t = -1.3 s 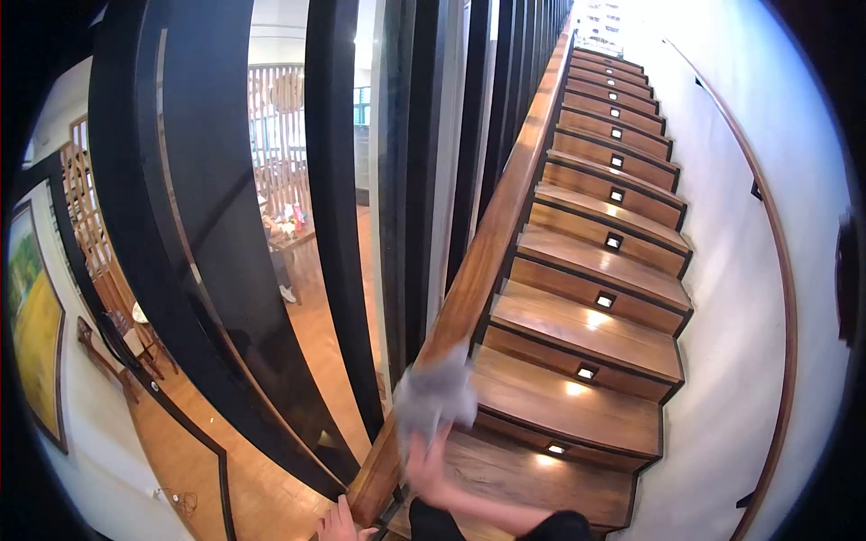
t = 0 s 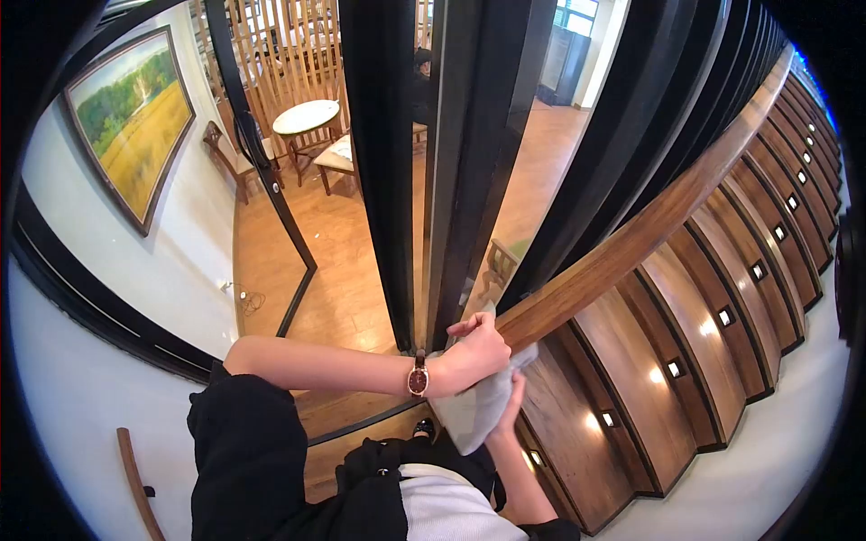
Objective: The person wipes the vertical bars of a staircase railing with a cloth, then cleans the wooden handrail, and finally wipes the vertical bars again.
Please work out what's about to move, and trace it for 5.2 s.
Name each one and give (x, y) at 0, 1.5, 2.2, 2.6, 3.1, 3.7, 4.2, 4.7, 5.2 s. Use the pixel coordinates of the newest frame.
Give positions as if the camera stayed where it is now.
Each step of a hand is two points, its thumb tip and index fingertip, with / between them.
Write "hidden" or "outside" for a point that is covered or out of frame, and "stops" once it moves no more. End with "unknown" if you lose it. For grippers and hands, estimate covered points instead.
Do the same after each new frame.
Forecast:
gray cleaning cloth: (476, 403) (620, 241) (624, 244) (579, 298) (670, 219) (584, 287) (537, 320) (577, 302) (683, 217)
left hand: (469, 347)/(459, 342) (459, 340)/(452, 335) (494, 367)/(490, 345) unknown
right hand: (519, 370)/(489, 357) (586, 263)/(602, 245) (586, 269)/(602, 247) (521, 326)/(542, 299) (640, 224)/(655, 213) (545, 335)/(560, 313) (494, 352)/(516, 337) (529, 334)/(551, 308) (659, 240)/(682, 224)

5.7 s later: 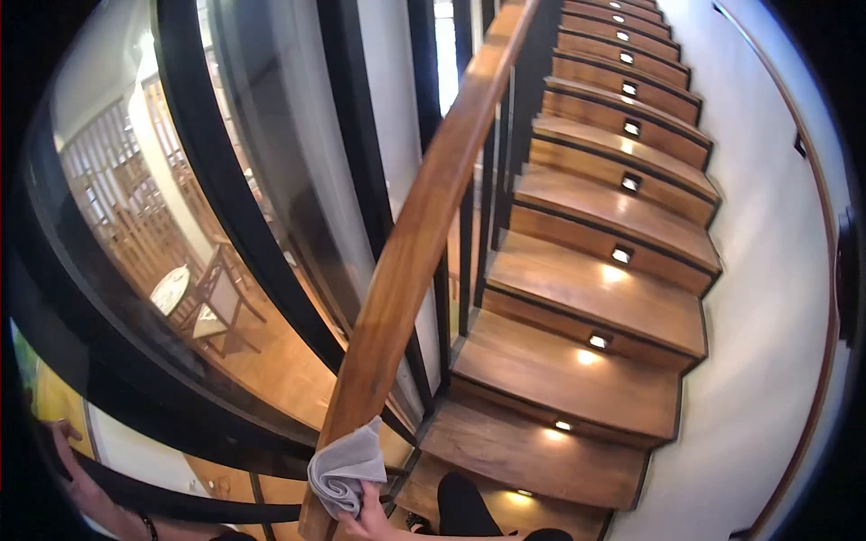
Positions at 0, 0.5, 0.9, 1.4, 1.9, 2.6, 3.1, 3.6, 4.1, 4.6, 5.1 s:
gray cleaning cloth: (348, 469) (439, 202) (397, 309) (451, 177) (360, 384) (444, 201) (382, 284) (386, 339) (324, 482) (432, 160) (468, 114)
right hand: (333, 496)/(361, 459) (413, 221)/(456, 191) (350, 355)/(366, 318) (393, 216)/(400, 185) (329, 445)/(312, 409) (372, 233)/(396, 188) (338, 344)/(344, 308) (326, 387)/(336, 336) (318, 532)/(295, 497) (413, 216)/(398, 181) (409, 134)/(421, 118)

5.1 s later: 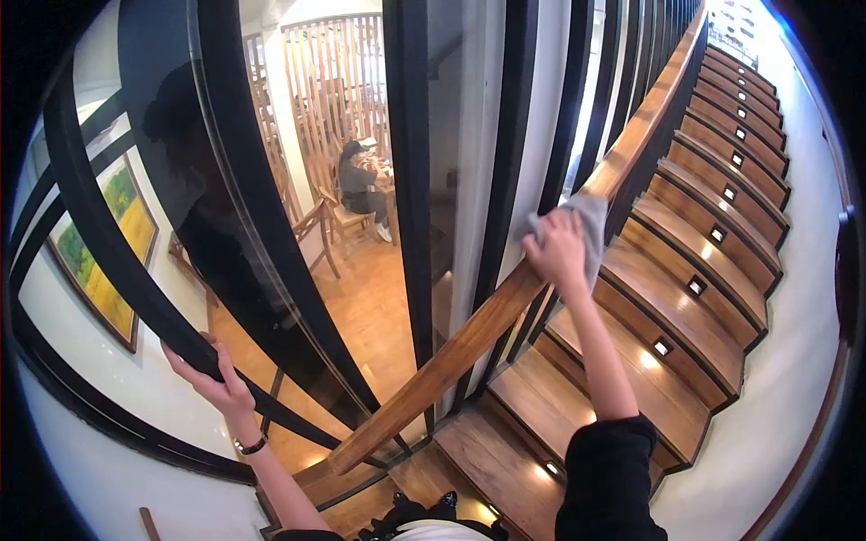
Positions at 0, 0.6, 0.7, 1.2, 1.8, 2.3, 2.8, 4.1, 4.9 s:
gray cleaning cloth: (571, 235) (551, 260) (540, 272) (512, 298) (491, 321) (476, 339) (445, 377) (413, 418) (459, 383)
right hand: (530, 237)/(541, 223) (513, 267)/(529, 243) (507, 286)/(520, 257) (473, 314)/(498, 287) (458, 344)/(466, 316) (450, 357)/(451, 332) (419, 403)/(420, 377) (395, 429)/(424, 401) (484, 370)/(466, 365)

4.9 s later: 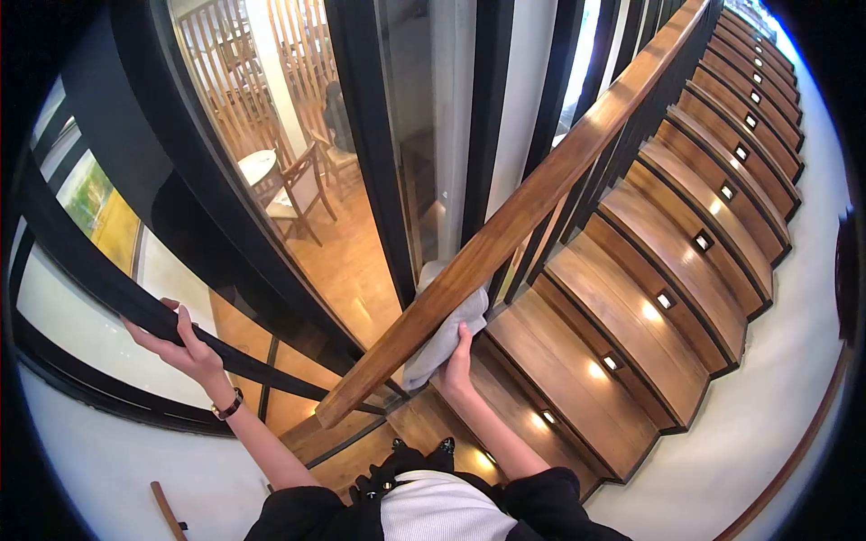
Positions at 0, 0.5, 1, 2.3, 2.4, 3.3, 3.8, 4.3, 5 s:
gray cleaning cloth: (444, 331) (391, 385) (487, 292) (423, 316) (488, 248) (504, 231) (543, 200) (574, 165) (550, 192)
right hand: (469, 319)/(452, 311) (409, 377)/(396, 373) (458, 315)/(459, 301) (421, 362)/(405, 341) (472, 294)/(470, 267) (473, 271)/(483, 237) (501, 220)/(517, 187) (528, 169)/(547, 145) (507, 207)/(523, 176)

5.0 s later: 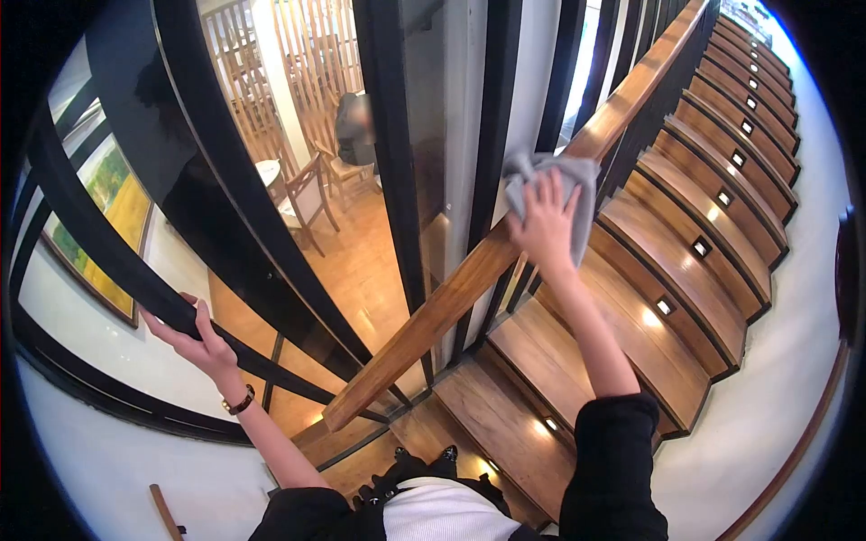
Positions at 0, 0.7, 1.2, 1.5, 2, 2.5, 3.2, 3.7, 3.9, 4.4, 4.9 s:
gray cleaning cloth: (552, 200) (538, 216) (564, 180) (476, 281) (390, 362) (535, 213) (457, 301) (479, 275) (538, 212) (437, 329) (437, 315)
right hand: (512, 214)/(527, 186) (504, 236)/(518, 205) (528, 199)/(546, 173) (438, 313)/(453, 283) (367, 396)/(363, 368) (506, 237)/(521, 209) (422, 333)/(434, 303) (453, 309)/(463, 276) (508, 232)/(524, 210) (407, 361)/(412, 335) (403, 348)/(411, 320)

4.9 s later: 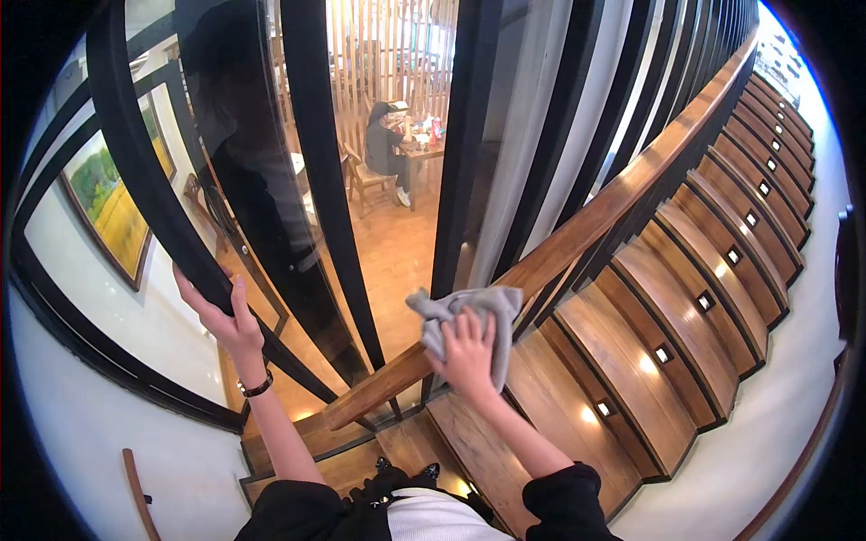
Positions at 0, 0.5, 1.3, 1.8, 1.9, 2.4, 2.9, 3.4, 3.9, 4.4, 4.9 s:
gray cleaning cloth: (468, 327) (503, 306) (362, 401) (360, 399) (380, 392) (623, 200) (446, 350) (598, 234) (357, 401) (496, 313) (433, 362)
left hand: (231, 280)/(179, 258) (232, 276)/(178, 255) (231, 273)/(175, 251) (230, 270)/(175, 246) (231, 269)/(175, 245) (229, 268)/(176, 246) stops
right hand: (428, 356)/(442, 329) (464, 334)/(480, 308) (350, 436)/(340, 412) (348, 429)/(337, 410) (367, 425)/(358, 404) (598, 213)/(617, 194) (431, 378)/(438, 368) (565, 248)/(578, 227) (347, 420)/(342, 402) (468, 343)/(472, 316) (409, 388)/(409, 356)

